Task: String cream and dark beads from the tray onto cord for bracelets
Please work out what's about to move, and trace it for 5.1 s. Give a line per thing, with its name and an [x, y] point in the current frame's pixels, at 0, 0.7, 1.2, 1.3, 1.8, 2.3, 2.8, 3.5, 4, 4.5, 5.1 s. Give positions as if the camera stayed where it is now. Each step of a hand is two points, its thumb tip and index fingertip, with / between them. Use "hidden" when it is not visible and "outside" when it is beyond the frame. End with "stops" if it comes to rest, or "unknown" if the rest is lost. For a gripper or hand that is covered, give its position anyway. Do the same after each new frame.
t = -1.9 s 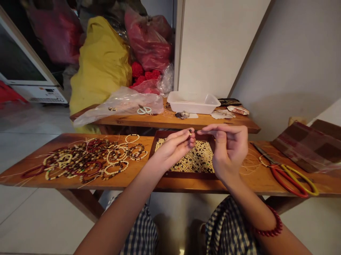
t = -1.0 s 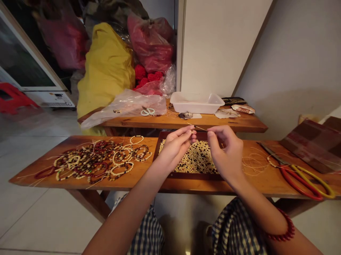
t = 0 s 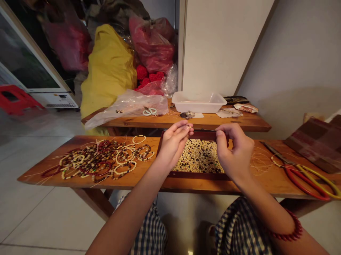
thin beading cord with cream and dark beads: [204, 130] [204, 130] [199, 131] [199, 130] [200, 130] [201, 131] [201, 131] [214, 126] [213, 127] [211, 129] [215, 135]
left hand: [190, 129]/[188, 123] [191, 128]/[188, 122] [187, 127]/[183, 123] [186, 128]/[182, 124] [188, 128]/[183, 122] [189, 129]/[185, 122] [191, 130]/[186, 122] [177, 162]/[177, 162] [178, 163]/[179, 165] [197, 147]/[192, 148] [208, 154]/[202, 155]
right hand: [219, 133]/[216, 134] [220, 133]/[217, 134] [210, 135]/[204, 136] [211, 134]/[206, 135] [213, 134]/[207, 135] [215, 134]/[209, 135] [214, 135]/[208, 135] [218, 130]/[215, 131] [219, 131]/[215, 132] [214, 133]/[213, 134] [220, 129]/[222, 129]

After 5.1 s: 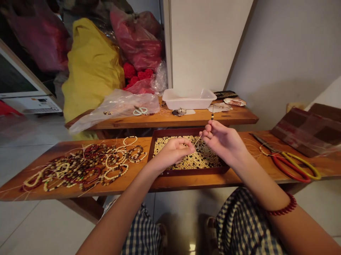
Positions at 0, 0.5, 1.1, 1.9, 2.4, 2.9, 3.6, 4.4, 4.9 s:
thin beading cord with cream and dark beads: [205, 130] [215, 118] [194, 129] [186, 132] [184, 135] [184, 132] [182, 138] [189, 138] [189, 133]
left hand: [199, 149]/[194, 151] [200, 150]/[203, 150] [187, 136]/[190, 138] [173, 128]/[168, 134] [176, 128]/[173, 133] [176, 130]/[169, 138] [183, 137]/[173, 146] [187, 135]/[191, 142] [187, 136]/[190, 142]
right hand: [210, 124]/[212, 124] [214, 122]/[215, 122] [197, 132]/[197, 133] [203, 137]/[197, 136] [203, 140]/[192, 138] [202, 134]/[198, 134] [204, 128]/[206, 133] [212, 124]/[216, 130] [220, 115]/[223, 122]

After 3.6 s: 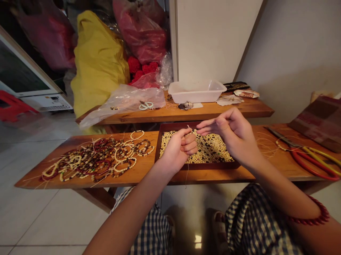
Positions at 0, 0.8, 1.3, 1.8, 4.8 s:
thin beading cord with cream and dark beads: [192, 130] [200, 130] [199, 125] [203, 134] [246, 138]
left hand: [192, 130]/[183, 139] [198, 127]/[202, 135] [198, 128]/[200, 134] [203, 132]/[202, 139] [178, 148]/[177, 153]
right hand: [219, 118]/[221, 124] [228, 114]/[231, 121] [236, 104]/[239, 112] [206, 131]/[208, 136] [240, 136]/[243, 140]

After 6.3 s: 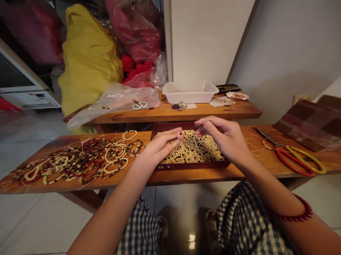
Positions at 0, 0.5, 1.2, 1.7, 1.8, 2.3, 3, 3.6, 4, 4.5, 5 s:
left hand: [180, 135]/[182, 129] [186, 144]/[188, 137] [180, 135]/[181, 130] [182, 134]/[183, 126] [183, 134]/[184, 126] [185, 135]/[186, 128] [190, 139]/[189, 132] [180, 135]/[180, 127] [181, 134]/[181, 128] stops
right hand: [202, 123]/[195, 125] [201, 128]/[194, 131] [198, 136]/[195, 139] [202, 133]/[198, 135] [202, 133]/[197, 135] [203, 134]/[199, 136] stops

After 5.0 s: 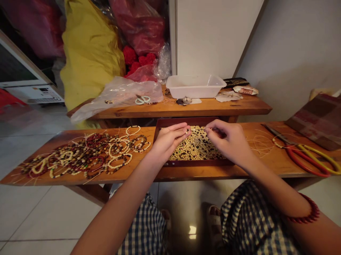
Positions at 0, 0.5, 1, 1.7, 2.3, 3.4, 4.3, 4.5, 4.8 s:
left hand: [188, 132]/[188, 125] [191, 131]/[189, 124] [192, 133]/[192, 124] [195, 132]/[194, 126] [193, 130]/[193, 127] [192, 134]/[193, 124] [194, 129]/[194, 118] [192, 128]/[190, 117] [189, 126]/[188, 119]
right hand: [208, 132]/[205, 135] [211, 132]/[208, 136] [216, 132]/[215, 137] [217, 133]/[215, 137] [211, 134]/[211, 138] [212, 134]/[210, 138] [206, 139]/[204, 141] [208, 138]/[206, 140] [209, 138]/[208, 142]

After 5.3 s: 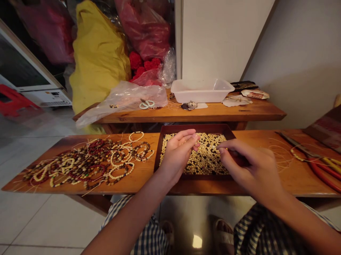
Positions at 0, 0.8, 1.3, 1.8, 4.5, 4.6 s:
thin beading cord with cream and dark beads: [213, 147] [214, 148] [214, 148] [212, 149] [232, 141] [231, 141]
left hand: [200, 135]/[196, 132] [200, 137]/[198, 133] [200, 137]/[196, 133] [203, 137]/[200, 135] [163, 151]/[157, 145] [161, 154]/[156, 146]
right hand: [222, 152]/[219, 154] [222, 153]/[220, 156] [223, 152]/[220, 154] [219, 153]/[216, 154] [238, 146]/[238, 147] [237, 145]/[237, 147]

